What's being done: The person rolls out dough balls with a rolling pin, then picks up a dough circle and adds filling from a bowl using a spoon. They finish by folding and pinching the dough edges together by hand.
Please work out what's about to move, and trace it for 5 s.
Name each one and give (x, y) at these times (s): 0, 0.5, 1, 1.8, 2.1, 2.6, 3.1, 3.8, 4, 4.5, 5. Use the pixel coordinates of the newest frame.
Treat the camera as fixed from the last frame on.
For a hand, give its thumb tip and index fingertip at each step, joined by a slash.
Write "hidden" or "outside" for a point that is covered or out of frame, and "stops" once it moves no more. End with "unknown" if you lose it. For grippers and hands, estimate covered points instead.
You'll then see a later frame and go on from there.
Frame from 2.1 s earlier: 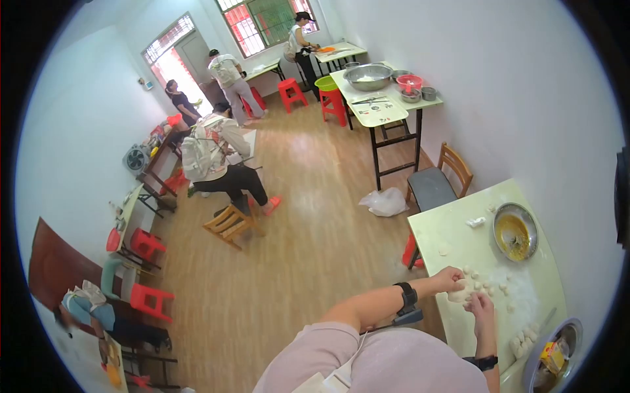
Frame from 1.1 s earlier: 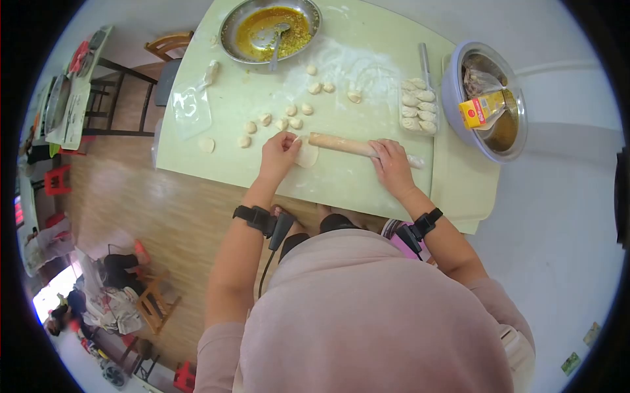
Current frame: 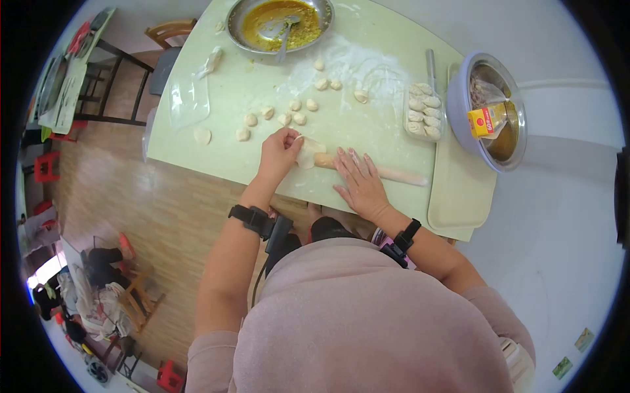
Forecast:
round dough wrapper: (309, 153) (309, 147) (295, 158) (182, 206) (160, 211) (140, 236) (156, 220) (180, 157) (183, 147) (215, 116) (221, 105)
wooden rolling pin: (371, 170) (387, 153) stops
metal spoon: (286, 36) (286, 36) (286, 36) (286, 36) (286, 36) (286, 36) (286, 36) (286, 36) (288, 33) (306, 9) (294, 38)
left hand: (301, 139)/(298, 139) (302, 141)/(300, 141) (278, 151)/(280, 144) (167, 204)/(171, 194) (142, 214)/(148, 205) (118, 227)/(143, 205) (131, 210)/(147, 188) (169, 141)/(184, 134) (174, 133)/(188, 129) (208, 101)/(224, 99) (213, 92)/(230, 90)
right hand: (338, 182)/(337, 154) (368, 150)/(364, 132) (305, 159)/(301, 155) (179, 202)/(180, 195) (152, 204)/(156, 200) (128, 232)/(132, 225) (155, 208)/(158, 203) (287, 66)/(285, 52) (287, 62)/(281, 53) outside (296, 41)/(297, 38)

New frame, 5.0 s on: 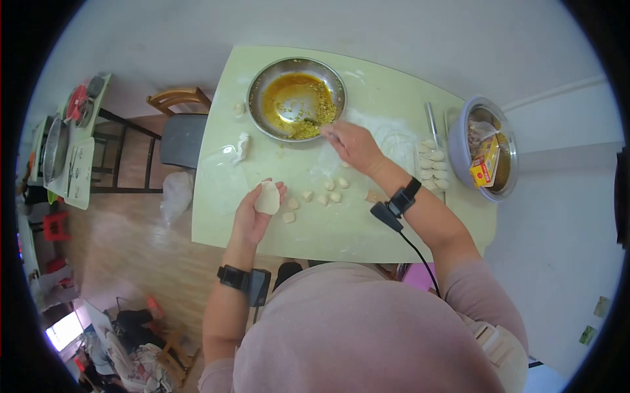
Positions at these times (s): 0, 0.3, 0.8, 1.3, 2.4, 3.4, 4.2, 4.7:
round dough wrapper: (267, 197) (274, 192) (273, 192) (282, 174) (293, 156) (284, 157) stops
metal spoon: (321, 128) (318, 137) (301, 131) (323, 123) (319, 133) (314, 137) (318, 131) (311, 140)
left hand: (258, 187)/(271, 181) (267, 180)/(279, 175) (267, 180)/(279, 175) (272, 163)/(285, 161) (282, 144)/(296, 140) (270, 145)/(287, 141) (269, 154)/(283, 149) (268, 151)/(282, 146)
right hand: (328, 136)/(328, 132) (324, 146)/(319, 140) (317, 145)/(304, 138) (336, 136)/(330, 130) (341, 131)/(333, 133) (342, 134)/(333, 137) (341, 144)/(334, 140) (329, 145)/(326, 140)

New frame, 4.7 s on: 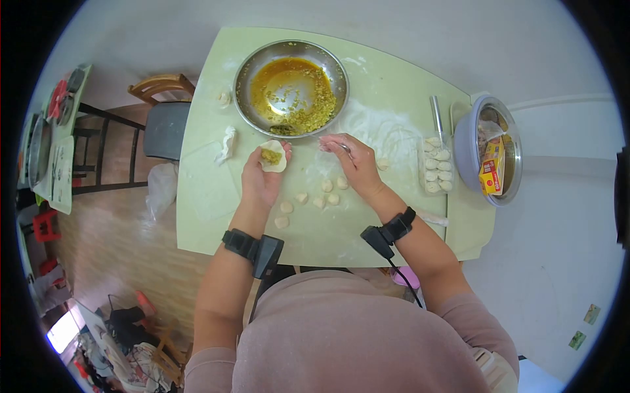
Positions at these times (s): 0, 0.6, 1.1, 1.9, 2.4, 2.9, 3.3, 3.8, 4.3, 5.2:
round dough wrapper: (272, 156) (274, 151) (275, 153) (258, 169) (233, 189) (209, 208) (210, 205) (210, 209) (212, 207) (221, 195)
metal spoon: (308, 138) (310, 132) (305, 159) (309, 123) (304, 111) stops
left hand: (258, 148)/(274, 141) (262, 141)/(276, 135) (258, 144)/(274, 138) (244, 158)/(261, 153) (216, 176)/(236, 169) (192, 192)/(211, 182) (194, 193)/(213, 185) (205, 202)/(219, 191) (205, 200)/(224, 190) (236, 203)/(243, 178)
right hand: (329, 145)/(325, 138) (340, 135)/(330, 132) (327, 170)/(321, 164) (329, 162)/(323, 150) (264, 209)/(249, 203) (235, 207)/(218, 200) (236, 229)/(219, 226) (225, 220)/(220, 213) (220, 208)/(218, 201) (237, 195)/(241, 185)

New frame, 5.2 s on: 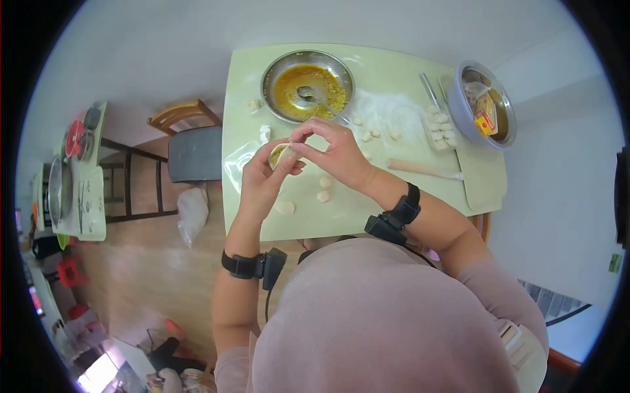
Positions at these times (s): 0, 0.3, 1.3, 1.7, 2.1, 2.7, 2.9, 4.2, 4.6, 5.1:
round dough wrapper: (281, 154) (292, 147) (319, 136) (322, 137) (327, 138) (331, 136) (331, 136) (334, 142) (332, 144) (320, 139)
left hand: (294, 158)/(294, 143) (291, 147)/(295, 138) (322, 140)/(320, 128) unknown
right hand: (296, 149)/(298, 142) (326, 147)/(326, 143) (338, 143)/(336, 137) (339, 139)/(338, 134) (342, 140)/(342, 134) (347, 140)/(348, 135) (346, 141)/(346, 136) (347, 142)/(342, 141) (344, 147)/(340, 140) (337, 137)/(329, 132)

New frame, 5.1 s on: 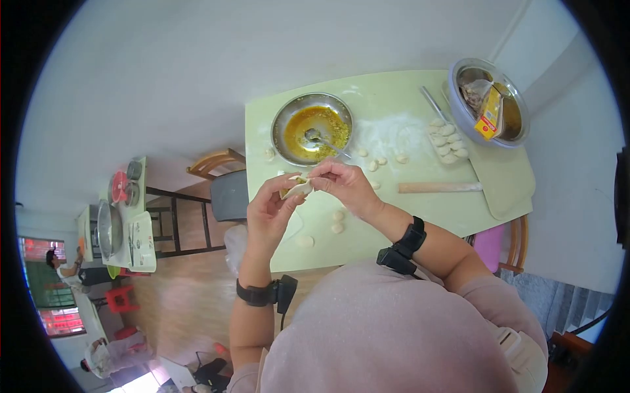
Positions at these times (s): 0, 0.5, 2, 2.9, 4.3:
round dough wrapper: (298, 188) (281, 202) (298, 202) (293, 210) (297, 219)
left hand: (301, 198)/(295, 183) (282, 213)/(277, 201) (290, 220)/(286, 208) (290, 220)/(286, 211) (291, 227)/(285, 218)
right hand: (314, 183)/(309, 179) (296, 199)/(295, 194) (312, 201)/(305, 192) (305, 215)/(304, 208) (302, 217)/(303, 210)

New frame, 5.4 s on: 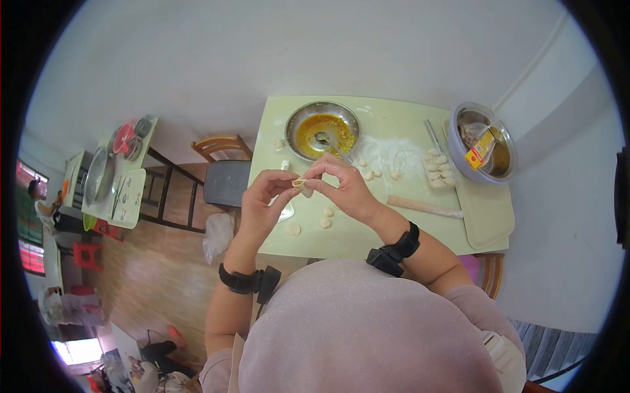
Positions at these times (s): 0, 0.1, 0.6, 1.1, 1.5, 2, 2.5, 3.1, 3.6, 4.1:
round dough wrapper: (303, 187) (304, 186) (307, 186) (305, 184) (302, 187) (302, 186) (296, 182) (288, 177) (287, 178) (283, 181)
left hand: (295, 193)/(293, 177) (295, 190)/(292, 176) (299, 189)/(299, 180) (298, 187)/(298, 179) (293, 187)/(295, 180) (294, 185)/(293, 178) (289, 176)/(288, 169) (270, 170)/(279, 166) (275, 171)/(289, 165) (269, 177)/(284, 173)
right hand: (309, 186)/(309, 180) (311, 185)/(311, 179) (312, 184)/(312, 178) (308, 189)/(309, 181) (305, 188)/(306, 181) (304, 183)/(305, 178) (298, 178)/(298, 174) (299, 184)/(296, 169) (294, 184)/(293, 173) (295, 182)/(292, 175)

